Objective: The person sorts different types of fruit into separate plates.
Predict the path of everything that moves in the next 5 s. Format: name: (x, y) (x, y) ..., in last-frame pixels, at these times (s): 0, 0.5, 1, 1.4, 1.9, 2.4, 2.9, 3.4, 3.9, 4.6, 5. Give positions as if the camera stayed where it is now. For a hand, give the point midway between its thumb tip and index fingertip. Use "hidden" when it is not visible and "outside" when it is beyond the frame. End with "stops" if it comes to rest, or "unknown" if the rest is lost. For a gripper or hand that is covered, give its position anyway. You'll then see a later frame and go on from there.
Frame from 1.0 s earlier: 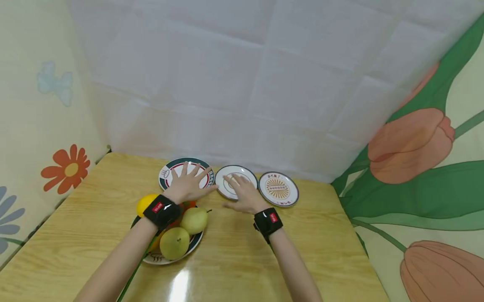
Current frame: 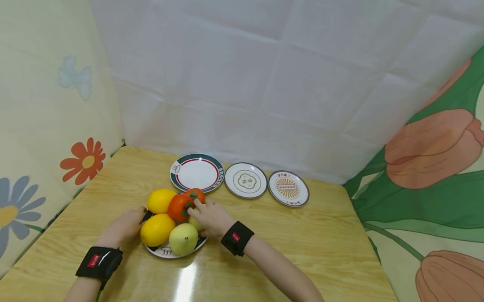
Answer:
pale yellow pear: (196, 221) (207, 182) (205, 172) (203, 163) stops
pale yellow pear: (184, 239) (184, 239) (184, 239) (184, 239) (187, 232) (189, 236) (207, 181) (203, 178) (207, 178) stops
red-orange persimmon: (181, 208) (181, 208) (181, 208) (181, 208) (181, 208) (181, 208) (181, 208) (181, 208) (183, 223) (215, 198) (251, 179)
right hand: (185, 226) (193, 187) (194, 174) (181, 200) (177, 246) (176, 247) (194, 183) (191, 179) (175, 232) (203, 205) (239, 180)

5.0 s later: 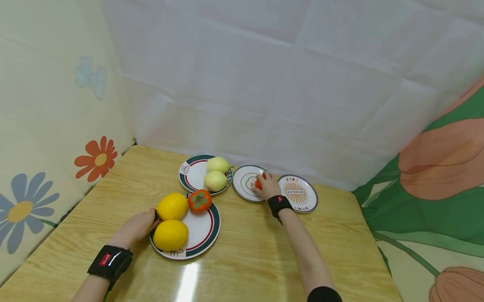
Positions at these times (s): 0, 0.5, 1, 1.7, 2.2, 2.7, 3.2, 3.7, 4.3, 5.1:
red-orange persimmon: (200, 201) (200, 201) (197, 203) (242, 186) (247, 183) stops
yellow lemon: (171, 236) (171, 236) (171, 236) (171, 236) (171, 236) (171, 236) (181, 233) (212, 218) (296, 188) (305, 198)
yellow lemon: (172, 207) (172, 207) (172, 207) (172, 207) (172, 207) (172, 207) (172, 207) (172, 207) (179, 206) (195, 204)
left hand: (149, 222) (149, 221) (149, 222) (149, 221) (149, 221) (150, 213) (174, 234) (209, 221) (178, 209) (187, 206)
right hand: (247, 183) (219, 185) (180, 207) (226, 187) (231, 181) (222, 185) (219, 204) (198, 225) (285, 186) (260, 190)

